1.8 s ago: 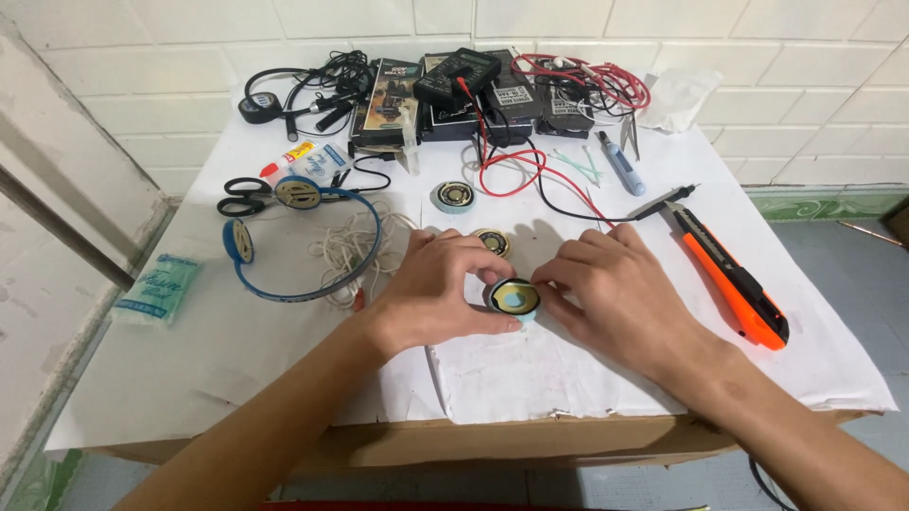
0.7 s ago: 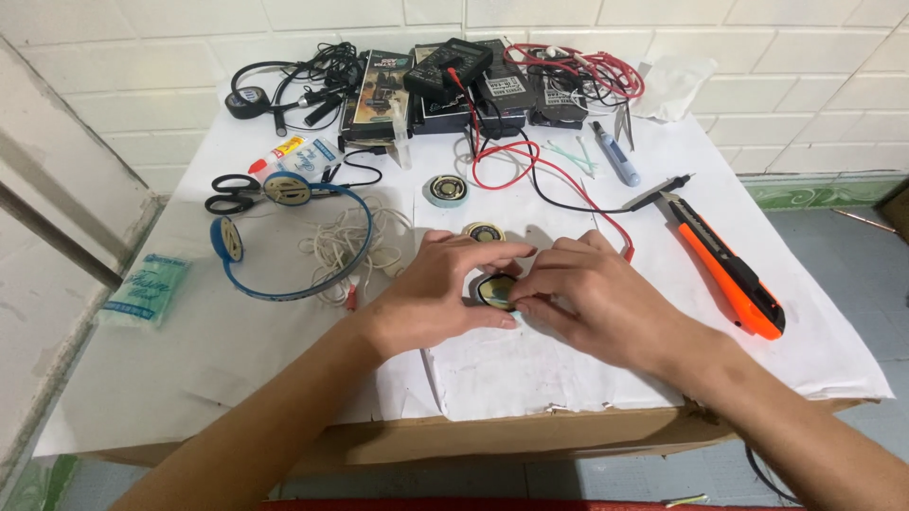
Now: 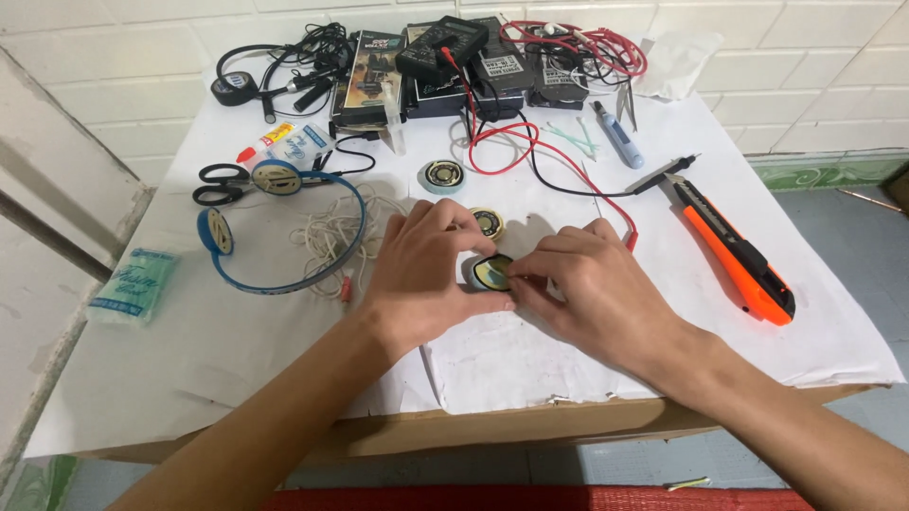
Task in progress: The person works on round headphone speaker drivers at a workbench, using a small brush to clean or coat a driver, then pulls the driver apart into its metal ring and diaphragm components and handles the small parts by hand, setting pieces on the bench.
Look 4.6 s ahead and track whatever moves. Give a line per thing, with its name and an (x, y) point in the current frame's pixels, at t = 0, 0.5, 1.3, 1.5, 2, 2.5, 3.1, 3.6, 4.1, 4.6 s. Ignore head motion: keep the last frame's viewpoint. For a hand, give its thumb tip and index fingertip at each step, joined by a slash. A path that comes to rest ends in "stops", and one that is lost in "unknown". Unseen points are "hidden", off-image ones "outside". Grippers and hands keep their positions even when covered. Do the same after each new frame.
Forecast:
cotton swab: (501, 273) (514, 264) (511, 259) (501, 265) (510, 264) (512, 254) (507, 256) (499, 274) (503, 277) (515, 263)
left hand: (518, 303)/(487, 258) (510, 305)/(498, 251) (508, 295)/(496, 211) (501, 294)/(497, 212) (498, 292)/(510, 212) (490, 291)/(516, 218) (524, 303)/(467, 253) (500, 297)/(486, 253) (485, 305)/(502, 254) (524, 317)/(476, 251)
right hand: (515, 290)/(516, 280) (529, 274)/(529, 266) (524, 272)/(523, 258) (513, 280)/(512, 269) (523, 275)/(520, 266) (531, 266)/(524, 254) (523, 263)/(523, 260) (511, 284)/(507, 281) (518, 284)/(514, 284) (527, 273)/(527, 271)

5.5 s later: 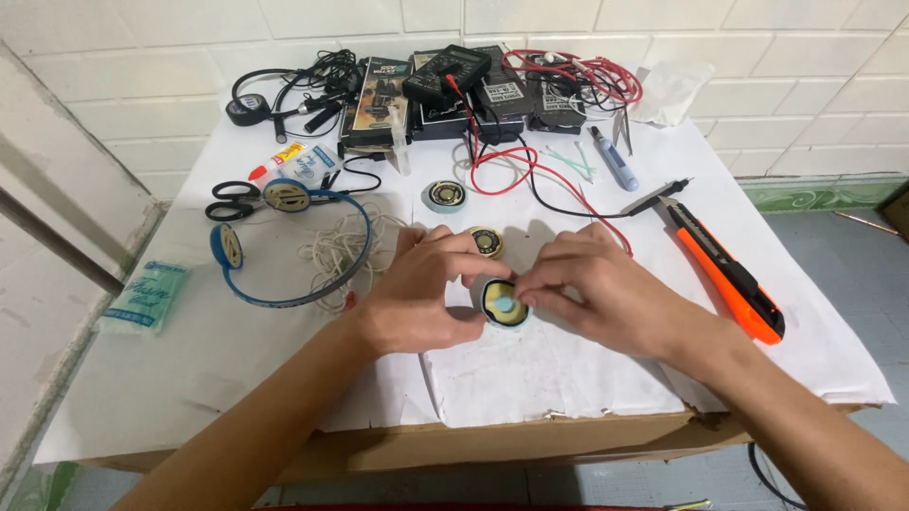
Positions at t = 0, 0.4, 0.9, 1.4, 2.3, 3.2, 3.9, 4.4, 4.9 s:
light blue round speaker housing with black rim: (503, 302) (500, 309) (502, 305) (503, 317) (501, 332) stops
gold-rimmed speaker driver: (484, 243) (484, 243) (484, 243) (484, 243) (482, 276) stops
cotton swab: (510, 295) (514, 299) (509, 305) (554, 277) (597, 225) (505, 244) (484, 258) (511, 239) (489, 257)
left hand: (478, 319)/(512, 276) (475, 333)/(504, 274) (507, 338)/(496, 283) (504, 355)/(479, 291) (489, 287)/(485, 243) (482, 311)/(471, 260) (485, 304)/(469, 269) (484, 306)/(475, 271) (483, 305)/(464, 268)
right hand: (527, 306)/(525, 305) (530, 302)/(539, 304) (517, 309)/(517, 312) (567, 286)/(558, 282) (598, 215)/(569, 205) (507, 269)/(505, 250) (493, 273)/(484, 258) (509, 266)/(507, 257) (492, 266)/(481, 252)

